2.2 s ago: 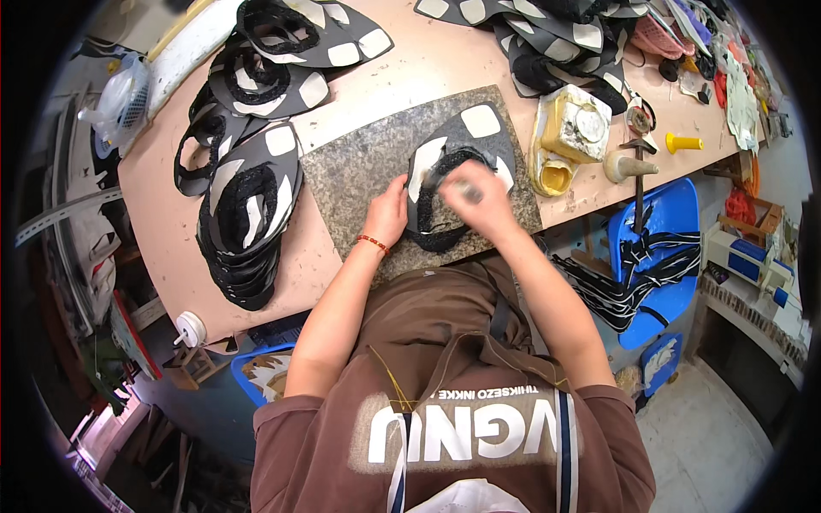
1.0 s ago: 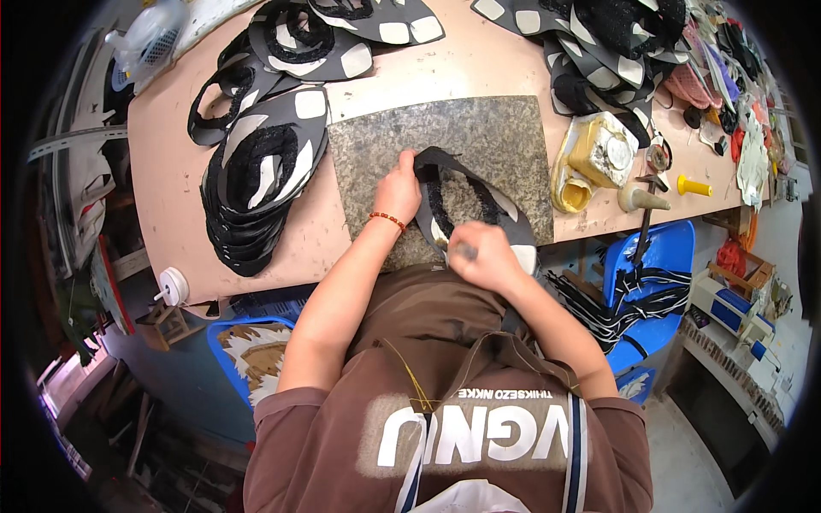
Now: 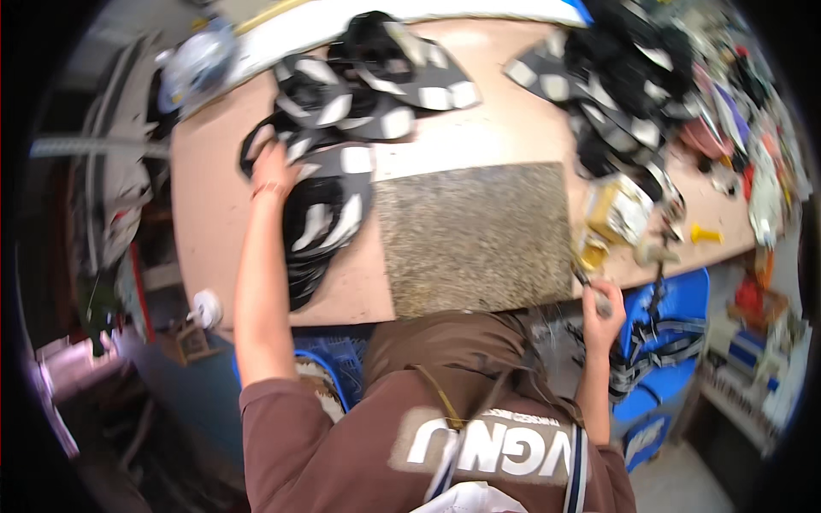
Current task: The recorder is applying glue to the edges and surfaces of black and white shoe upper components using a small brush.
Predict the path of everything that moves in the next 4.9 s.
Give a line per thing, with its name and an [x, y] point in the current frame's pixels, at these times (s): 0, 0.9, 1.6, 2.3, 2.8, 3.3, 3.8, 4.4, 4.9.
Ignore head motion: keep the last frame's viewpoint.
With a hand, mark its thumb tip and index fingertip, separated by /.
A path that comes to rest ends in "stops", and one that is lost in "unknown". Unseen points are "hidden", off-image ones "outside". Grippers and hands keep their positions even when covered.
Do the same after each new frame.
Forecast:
small glue brush: [593, 292] [602, 275] [609, 258] [603, 252] [573, 250] [577, 257] [519, 235] [587, 266] [570, 258]
black and white shoe upper: [328, 203] [326, 192] [434, 206] [440, 194] [452, 198] [513, 177] [511, 166] [500, 162] [502, 168]
black and white shoe upper: hidden hidden [340, 203] [388, 216] [408, 221] [463, 221] [468, 225] [460, 216] [386, 240]
left hand: [292, 160]/[277, 136] [280, 188]/[279, 170] [406, 199]/[426, 174] [428, 198]/[399, 164] [396, 218]/[382, 181] [478, 270]/[474, 236] [490, 174]/[489, 171] [489, 282]/[506, 254] [439, 225]/[457, 190]
right hand: [586, 289]/[591, 287] [596, 276]/[599, 270] [631, 267]/[630, 262] [629, 265]/[625, 256] [603, 256]/[597, 252] [600, 263]/[594, 261] [548, 238]/[543, 238] [609, 272]/[602, 266] [603, 258]/[595, 256]

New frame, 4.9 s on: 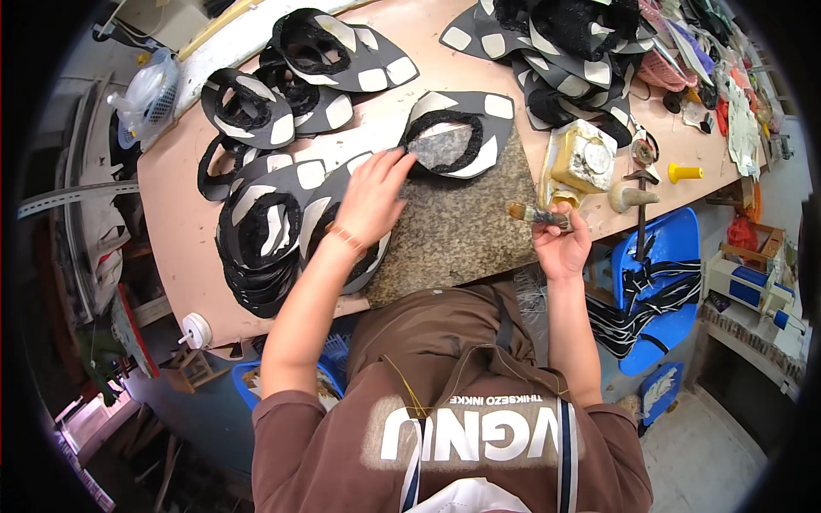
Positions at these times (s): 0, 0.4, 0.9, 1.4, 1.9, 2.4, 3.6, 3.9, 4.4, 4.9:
small glue brush: [540, 215] [528, 226] [437, 203] [475, 285] [578, 233] [547, 229] [461, 260] [437, 215] [457, 223] [467, 236]
black and white shoe upper: [454, 135] [440, 219] [443, 226] [443, 229] [444, 213] [462, 211] [470, 235] [470, 196] [466, 240] [462, 227]
left hand: [397, 202]/[408, 163] [450, 277]/[446, 269] [402, 208]/[409, 188] [404, 212]/[420, 185] [408, 181]/[407, 168] [417, 229]/[411, 219] [415, 268]/[407, 262] [407, 209]/[401, 191] [411, 213]/[409, 192] [408, 211]/[407, 189]
right hand: [576, 211]/[566, 210] [565, 217]/[557, 219] [440, 211]/[437, 200] [477, 291]/[479, 283] [575, 229]/[580, 228] [566, 228]/[558, 226] [459, 265]/[462, 257] [443, 219]/[437, 206] [444, 227]/[445, 220] [458, 241]/[460, 241]

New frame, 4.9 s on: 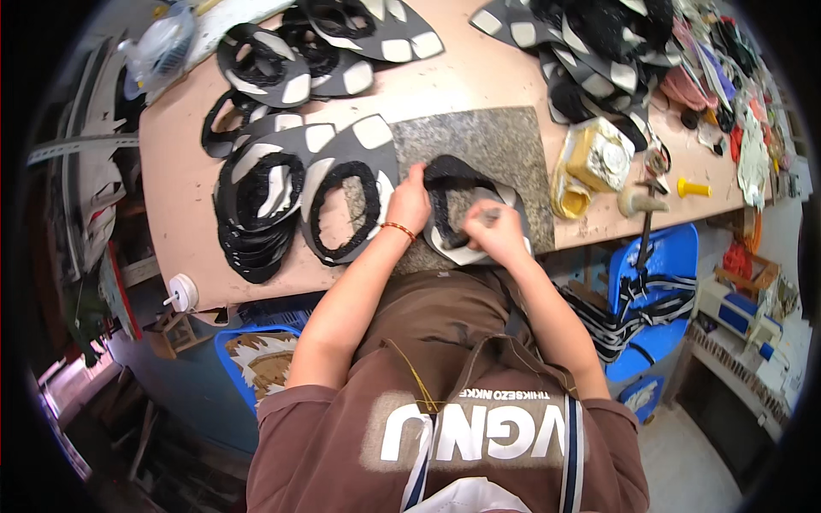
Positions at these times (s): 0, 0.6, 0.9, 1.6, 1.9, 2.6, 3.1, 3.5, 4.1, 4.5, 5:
small glue brush: [480, 219] [524, 233] [531, 239] [590, 234] [583, 230] [598, 243] stops
black and white shoe upper: [472, 212] [285, 48] [293, 60] stops
black and white shoe upper: [349, 192] [349, 192] [349, 192] [434, 183] [442, 182] [448, 185] [444, 189] [447, 192] [450, 206] [449, 204] [437, 191]
left hand: [420, 188]/[422, 166] [250, 45]/[221, 27] [300, 114]/[293, 100] [418, 169]/[413, 143] [426, 158]/[432, 138] [460, 227]/[468, 222] [466, 222]/[463, 218] [467, 221]/[463, 216] [464, 256]/[472, 241] [444, 261]/[447, 251] [434, 247]/[440, 224]
right hand: [470, 224]/[471, 224] [537, 230]/[538, 229] [540, 237]/[541, 235] [588, 232]/[592, 233] [581, 229]/[587, 227] [606, 243]/[605, 241] stops

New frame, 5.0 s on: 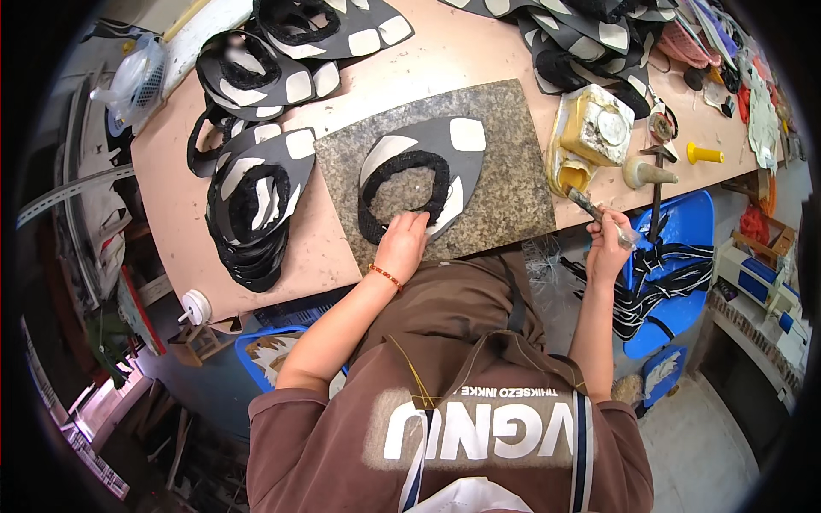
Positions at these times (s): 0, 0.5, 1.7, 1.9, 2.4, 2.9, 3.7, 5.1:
small glue brush: [599, 215] [603, 217] [599, 212] [563, 194] [444, 145] [498, 178] [593, 214] [550, 201]
black and white shoe upper: [421, 180] [420, 185] [425, 186] [423, 188] [451, 179] stops
left hand: [425, 237]/[427, 214] [421, 236]/[425, 227] [414, 191]/[405, 183] [392, 152]/[388, 147] [403, 157]/[411, 135] [401, 167]/[426, 136] [401, 156]/[414, 141] [398, 175]/[397, 165]
right hand: [607, 216]/[607, 213] [608, 216]/[608, 214] [607, 213]/[606, 208] [576, 194]/[575, 188] [441, 153]/[444, 145] [496, 190]/[498, 181] [587, 205]/[593, 207] [555, 199]/[552, 197]

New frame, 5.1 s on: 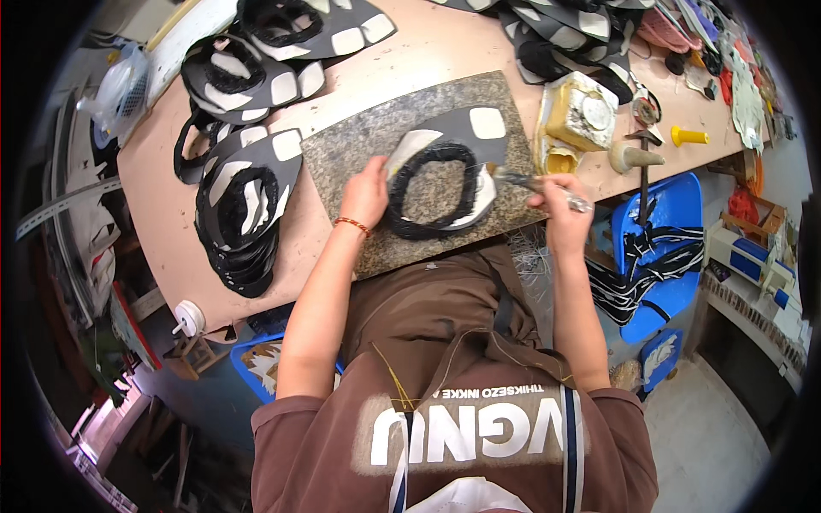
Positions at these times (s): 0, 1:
small glue brush: [539, 187] [443, 182]
left hand: [385, 171]/[383, 162] [378, 194]/[369, 189]
right hand: [543, 185]/[541, 184] [440, 183]/[439, 177]

